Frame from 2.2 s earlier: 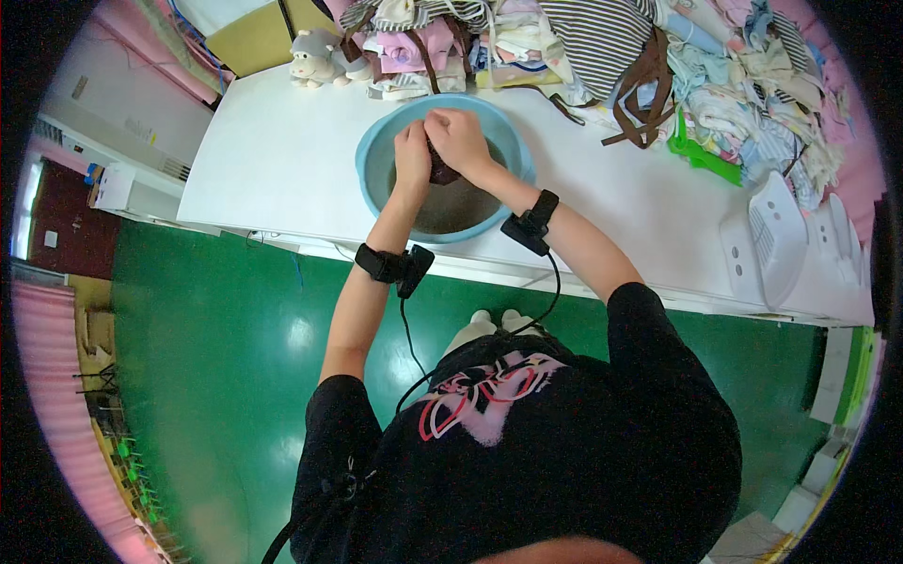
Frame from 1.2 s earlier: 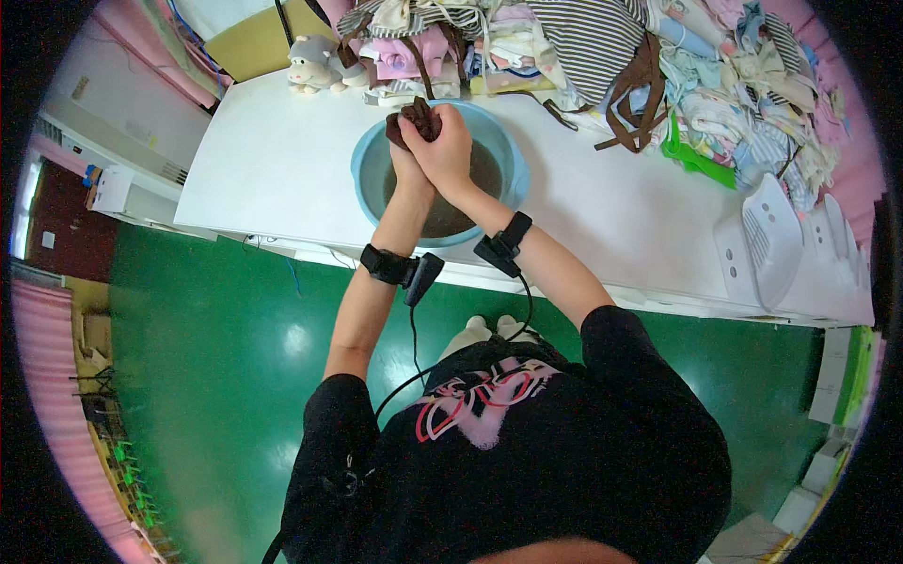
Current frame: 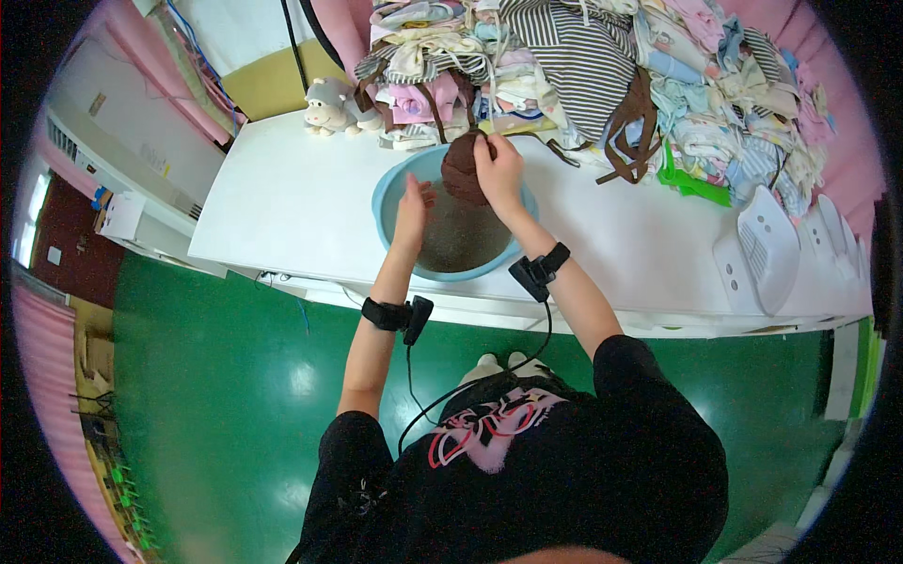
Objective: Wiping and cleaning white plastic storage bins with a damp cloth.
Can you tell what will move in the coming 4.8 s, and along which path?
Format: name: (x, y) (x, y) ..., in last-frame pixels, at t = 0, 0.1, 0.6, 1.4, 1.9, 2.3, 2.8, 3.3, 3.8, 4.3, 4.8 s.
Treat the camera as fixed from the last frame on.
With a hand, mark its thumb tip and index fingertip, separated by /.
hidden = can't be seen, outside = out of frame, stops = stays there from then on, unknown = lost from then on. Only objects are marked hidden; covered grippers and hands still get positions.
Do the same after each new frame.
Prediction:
dark brown cloth: (464, 168) (474, 169) (504, 186) (781, 395) (812, 398) (843, 380) (855, 369) (855, 344) (860, 321) (858, 306) (865, 310)
left hand: (421, 179)/(430, 182) (438, 195)/(428, 190) (460, 198)/(453, 186) (783, 374)/(778, 392) (824, 371)/(827, 383) (851, 351)/(854, 362) (861, 344)/(863, 354) (860, 317)/(858, 332) (865, 302)/(861, 304) (866, 279)/(863, 277) (849, 288)/(844, 287)
right hand: (484, 138)/(488, 144) (497, 139)/(497, 147) (541, 159)/(525, 164) (779, 404)/(786, 407) (801, 428)/(809, 424) (825, 424)/(832, 416) (849, 406)/(857, 392) (860, 346)/(858, 343) (865, 329)/(865, 326) (863, 317)/(863, 315) unknown

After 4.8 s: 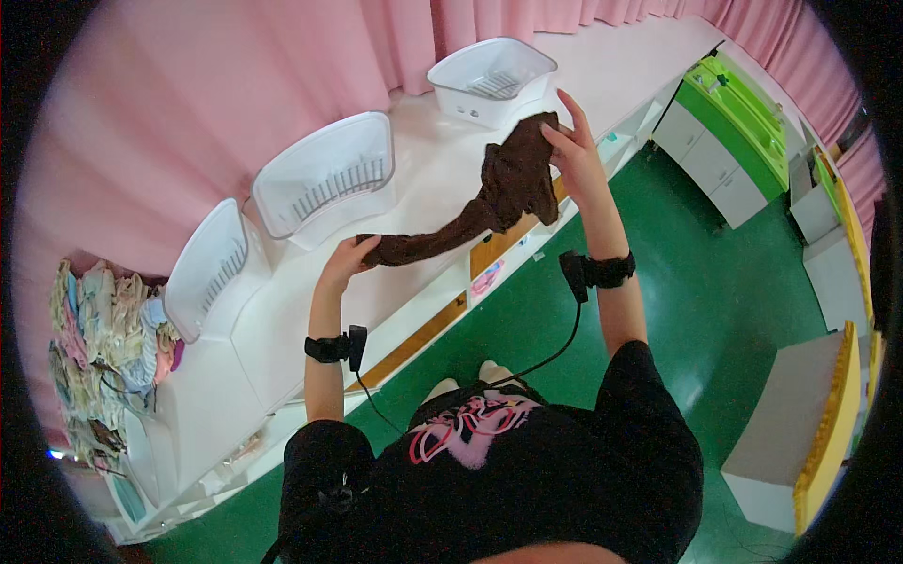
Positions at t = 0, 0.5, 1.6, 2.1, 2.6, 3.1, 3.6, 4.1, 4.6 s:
dark brown cloth: (497, 197) (491, 183) (471, 235) (501, 223) (481, 227) (433, 226) (407, 226) (395, 183) (376, 181)
left hand: (376, 236)/(377, 240) (457, 174)/(468, 167) (388, 189)/(373, 176) (455, 188)/(441, 195) (455, 185)/(466, 172) (377, 159)/(375, 152) (345, 173)/(354, 175) (333, 173)/(387, 193) (342, 175)/(355, 175)
right hand: (545, 128)/(558, 96) (503, 125)/(516, 73) (555, 183)/(553, 170) (533, 160)/(545, 166) (510, 206)/(508, 172) (480, 226)/(462, 213) (440, 173)/(409, 181) (416, 137)/(391, 135) (387, 148)/(374, 138)

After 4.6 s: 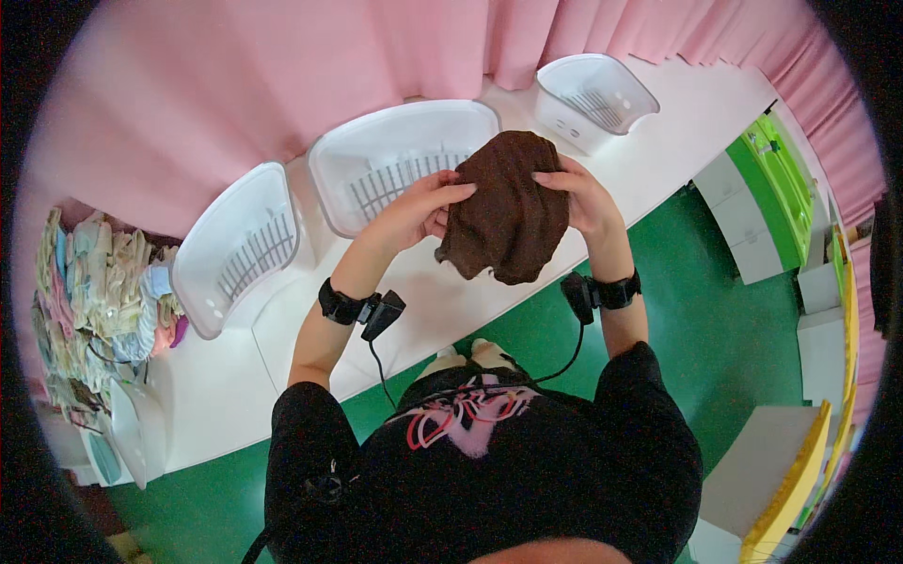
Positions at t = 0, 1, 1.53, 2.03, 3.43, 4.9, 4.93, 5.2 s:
dark brown cloth: (508, 206) (500, 188) (508, 186) (502, 173) (495, 161) (508, 162) stops
white plastic bin with gray rim: (398, 166) (398, 166) (398, 166) (398, 166) (406, 172) (431, 206) stops
left hand: (469, 187)/(472, 185) (441, 175)/(449, 159) (492, 158)/(506, 165) (462, 169)/(458, 152) (450, 222)/(427, 212) (462, 275)/(437, 264) stops
right hand: (540, 176)/(517, 153) (550, 146)/(530, 130) (536, 151)/(520, 127) (566, 155)/(550, 153) (492, 195)/(485, 170) (517, 180)/(500, 163) (517, 179)/(501, 161) (514, 173)/(503, 153)

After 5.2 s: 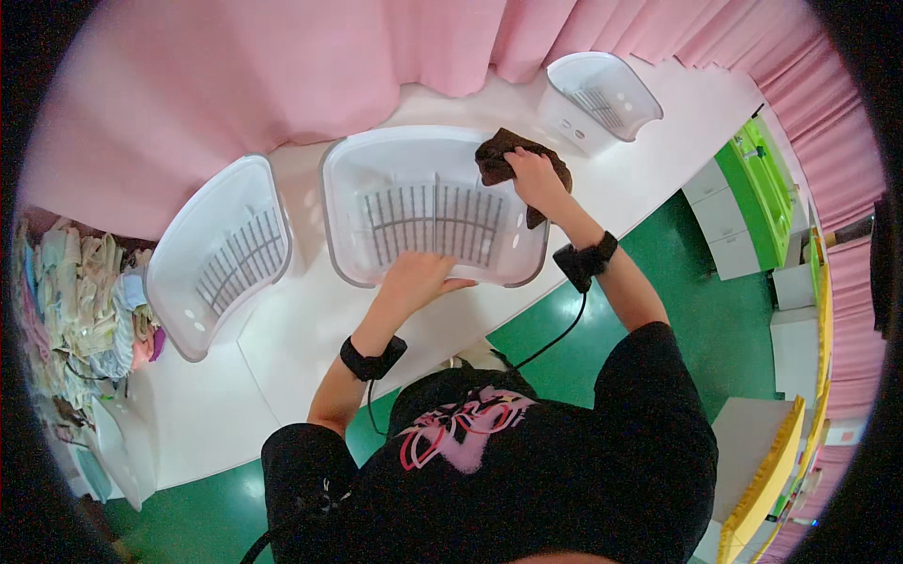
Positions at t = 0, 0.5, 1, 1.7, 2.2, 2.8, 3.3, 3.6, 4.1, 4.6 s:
dark brown cloth: (515, 164) (405, 151) (422, 155) (376, 182) (374, 193) (370, 253) (423, 193) (411, 203) (391, 165) (514, 109)
left hand: (469, 285)/(443, 269) (470, 283)/(443, 270) (459, 296)/(436, 279) (465, 297)/(439, 281) (468, 300)/(439, 282) (466, 288)/(447, 267) (321, 211)/(318, 200) (344, 207)/(335, 188) (352, 228)/(332, 189) (345, 228)/(328, 187)
right hand: (520, 177)/(509, 154) (410, 162)/(381, 147) (428, 162)/(400, 144) (386, 205)/(353, 199) (379, 183)/(357, 167) (389, 237)/(355, 248) (419, 178)/(392, 171) (421, 210)/(398, 212) (399, 173)/(393, 168) (509, 85)/(499, 60)

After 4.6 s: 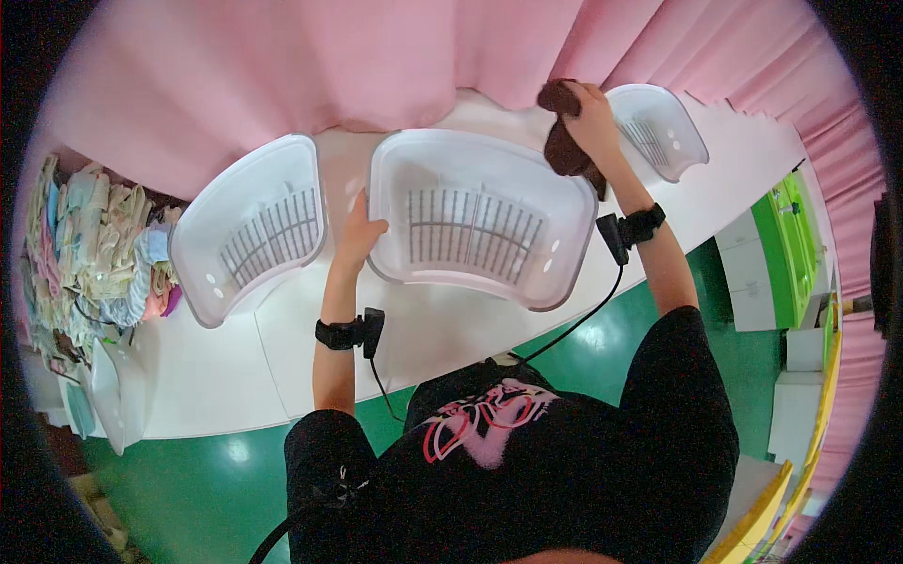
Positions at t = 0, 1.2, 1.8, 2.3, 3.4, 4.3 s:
dark brown cloth: (569, 135) (552, 136) (576, 141) (558, 174) (565, 240) (592, 274)
white plastic bin with gray rim: (480, 220) (477, 218) (478, 218) (482, 212) (625, 249) (609, 271)
left hand: (383, 226)/(371, 182) (379, 226)/(367, 189) (382, 227)/(377, 204) (390, 232)/(387, 202) (588, 241)/(616, 197) (564, 266)/(586, 217)
right hand: (567, 111)/(561, 84) (559, 127)/(538, 101) (581, 127)/(587, 96) (580, 188)/(562, 163) (545, 250)/(545, 229) (598, 270)/(611, 247)

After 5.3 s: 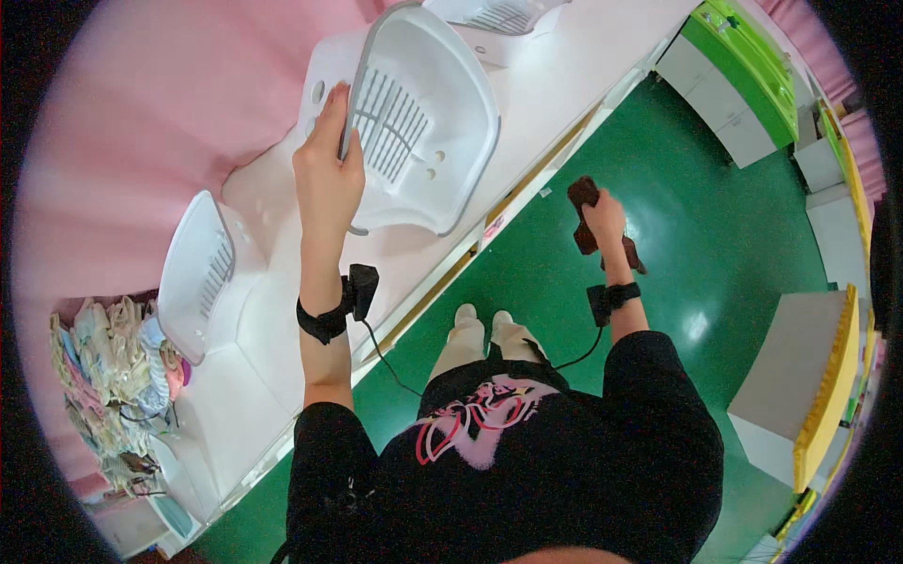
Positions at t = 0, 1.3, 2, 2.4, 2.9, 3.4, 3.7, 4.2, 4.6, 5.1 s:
dark brown cloth: (590, 217) (467, 211) (437, 188) (463, 211) (562, 187) (413, 183) (560, 179) (437, 232) (468, 216) (624, 208)
white plastic bin with gray rim: (402, 124) (403, 136) (401, 134) (405, 128) (408, 135) (401, 137) (392, 136) (382, 123) (383, 124) (393, 121)
left hand: (347, 133)/(343, 89) (324, 157)/(320, 111) (331, 150)/(327, 106) (339, 148)/(335, 100) (332, 158)/(324, 113) (328, 166)/(315, 126) (325, 169)/(314, 128) (294, 117)/(287, 85) (308, 116)/(300, 82) (320, 131)/(312, 93)
right hand: (581, 203)/(588, 195) (483, 241)/(464, 225) (399, 194)/(408, 183) (457, 238)/(455, 217) (555, 185)/(564, 174) (438, 202)/(426, 180) (565, 191)/(574, 173) (452, 266)/(435, 245) (480, 238)/(470, 225) (632, 207)/(634, 202)

